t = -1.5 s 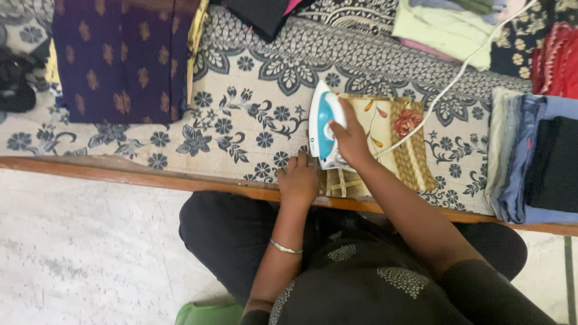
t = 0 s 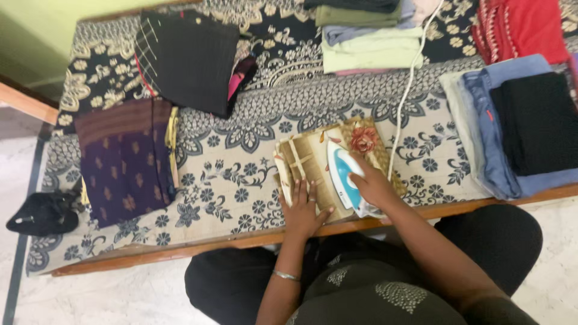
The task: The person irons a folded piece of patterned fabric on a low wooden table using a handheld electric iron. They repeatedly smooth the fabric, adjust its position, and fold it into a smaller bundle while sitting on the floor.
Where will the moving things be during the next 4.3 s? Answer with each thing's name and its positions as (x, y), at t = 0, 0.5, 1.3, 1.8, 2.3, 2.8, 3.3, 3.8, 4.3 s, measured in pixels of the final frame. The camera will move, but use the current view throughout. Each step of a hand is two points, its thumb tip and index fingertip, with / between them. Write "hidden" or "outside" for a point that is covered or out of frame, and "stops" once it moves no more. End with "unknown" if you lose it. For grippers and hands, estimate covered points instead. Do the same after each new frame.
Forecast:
white and teal electric iron: (349, 181) (371, 169) (441, 147) (437, 143) stops
folded beige and brown floral fabric: (331, 169) (331, 169) (331, 169) (331, 169) (333, 170) (338, 172) (345, 168) (489, 179) outside
left hand: (333, 209)/(311, 182) (335, 211)/(315, 185) (324, 194)/(308, 182) (267, 202)/(246, 191) (312, 232)/(305, 213) (306, 234)/(295, 215) (344, 231)/(323, 205) (343, 222)/(333, 205) (340, 225)/(335, 213)
right hand: (352, 177)/(353, 155) (365, 163)/(368, 139) (435, 138)/(441, 120) (382, 155)/(388, 134) (374, 168)/(382, 164) (373, 153)/(367, 153) (371, 151)/(362, 142) (551, 162)/(543, 142) outside

